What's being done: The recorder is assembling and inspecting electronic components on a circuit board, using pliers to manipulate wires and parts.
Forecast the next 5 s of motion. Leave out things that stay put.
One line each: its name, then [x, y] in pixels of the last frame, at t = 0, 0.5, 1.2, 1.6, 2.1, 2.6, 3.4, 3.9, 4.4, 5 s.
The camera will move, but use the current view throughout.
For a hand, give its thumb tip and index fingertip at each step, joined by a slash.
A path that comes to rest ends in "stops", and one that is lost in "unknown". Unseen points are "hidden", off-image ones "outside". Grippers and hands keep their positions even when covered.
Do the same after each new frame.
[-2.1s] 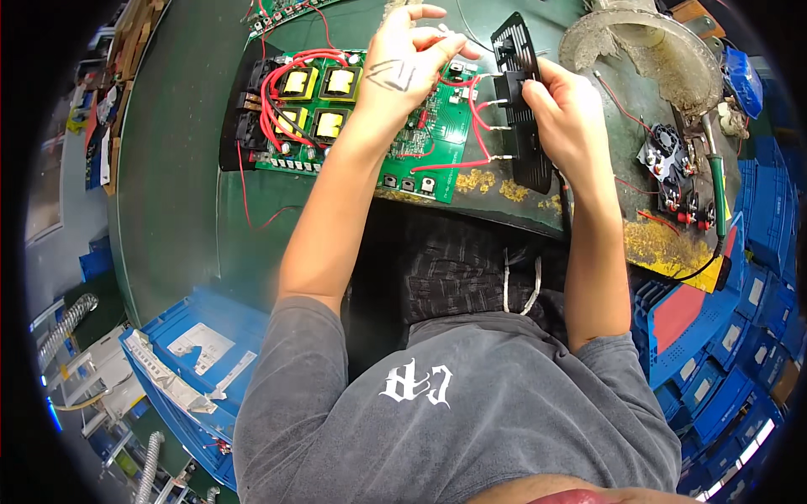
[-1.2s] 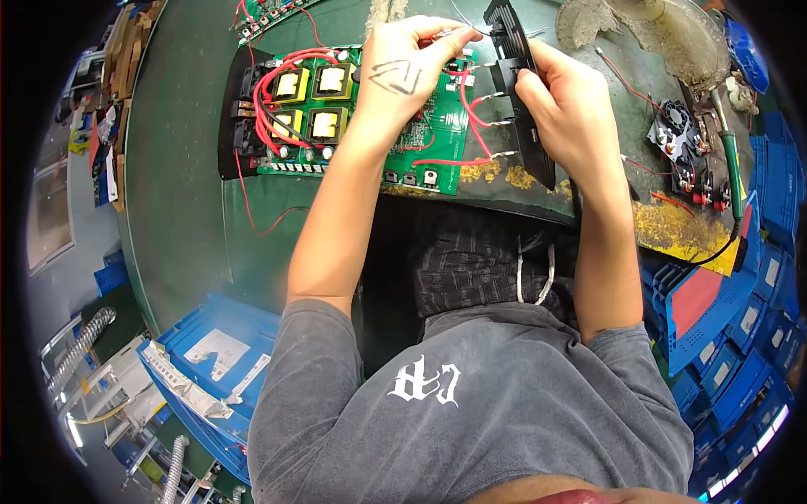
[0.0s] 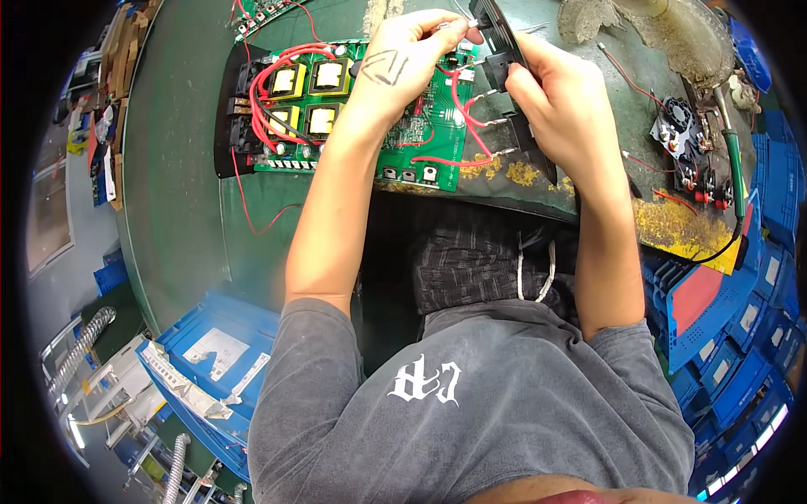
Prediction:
black end panel with sockets: [511, 91] [511, 88] [505, 84] [500, 84] [507, 78] [504, 78] [503, 81] [500, 85] [489, 98] [511, 103]
left hand: [464, 25]/[475, 35] [461, 22]/[478, 41] [455, 19]/[458, 44] [457, 21]/[463, 46] [418, 18]/[424, 24] [439, 20]/[437, 7] [464, 32]/[454, 21] [463, 34]/[461, 21] [464, 50]/[456, 43] [225, 76]/[215, 93]
right hand: [516, 64]/[503, 41] [510, 65]/[504, 44] [504, 65]/[510, 54] [497, 67]/[500, 55] [508, 56]/[515, 50] [503, 55]/[511, 50] [507, 55]/[513, 48] [507, 59]/[510, 48] [495, 74]/[499, 63] [618, 220]/[612, 176]

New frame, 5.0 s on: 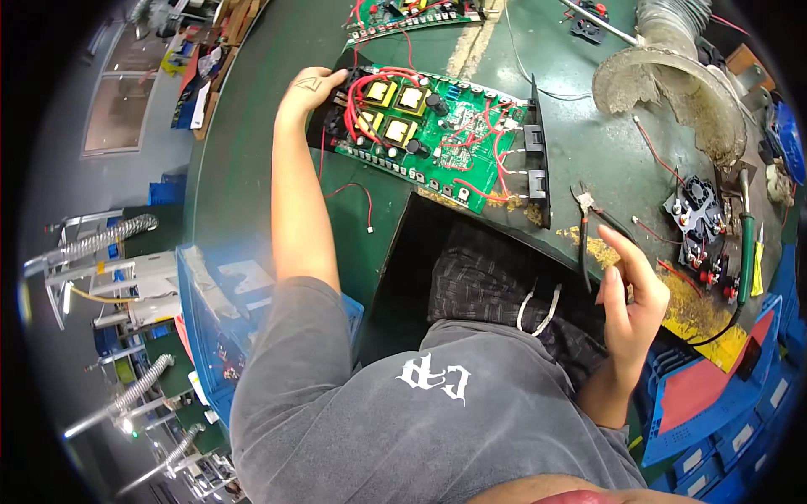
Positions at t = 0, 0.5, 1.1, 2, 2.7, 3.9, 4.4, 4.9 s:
green circuit board with yellow transformers: [426, 132] [427, 129] [276, 100] [283, 120] [261, 220] stops
black end panel with sockets: [537, 151] [542, 167] [302, 35] hidden [272, 197] stops
green circuit board with yellow transformers: [410, 13] [410, 13] [410, 13] [410, 13] [410, 13] outside [398, 66] [384, 68]
left hand: [341, 66]/[329, 76] [333, 70]/[328, 87] [227, 154]/[228, 162] [227, 146]/[230, 154] [253, 57]/[249, 73] outside [367, 89]/[352, 89] [355, 93]/[395, 111]
right hand: [607, 268]/[608, 228] [631, 286]/[626, 260] [663, 288]/[660, 264] [651, 286]/[648, 260] [663, 333]/[659, 311] [663, 353]/[660, 334] [667, 334]/[663, 315] [668, 322]/[664, 299]

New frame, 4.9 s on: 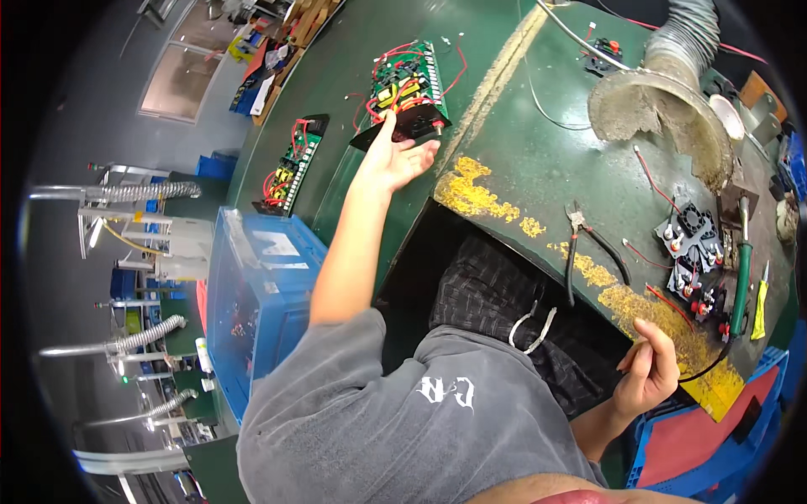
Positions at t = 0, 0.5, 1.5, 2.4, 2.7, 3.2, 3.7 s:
green circuit board with yellow transformers: [406, 88] [408, 86] [395, 107] [429, 129] [440, 141] [461, 173] [462, 137]
left hand: [390, 108]/[424, 128] [393, 102]/[420, 124] [372, 153]/[387, 151] [354, 206]/[363, 200] [361, 201]/[365, 200] [363, 192]/[365, 196] [374, 116]/[373, 115]
right hand: [648, 342]/[645, 318] [656, 344]/[652, 323] [643, 354]/[641, 334] [468, 230]/[475, 218] [480, 272]/[496, 281] [474, 284]/[471, 279] [450, 312]/[449, 234]

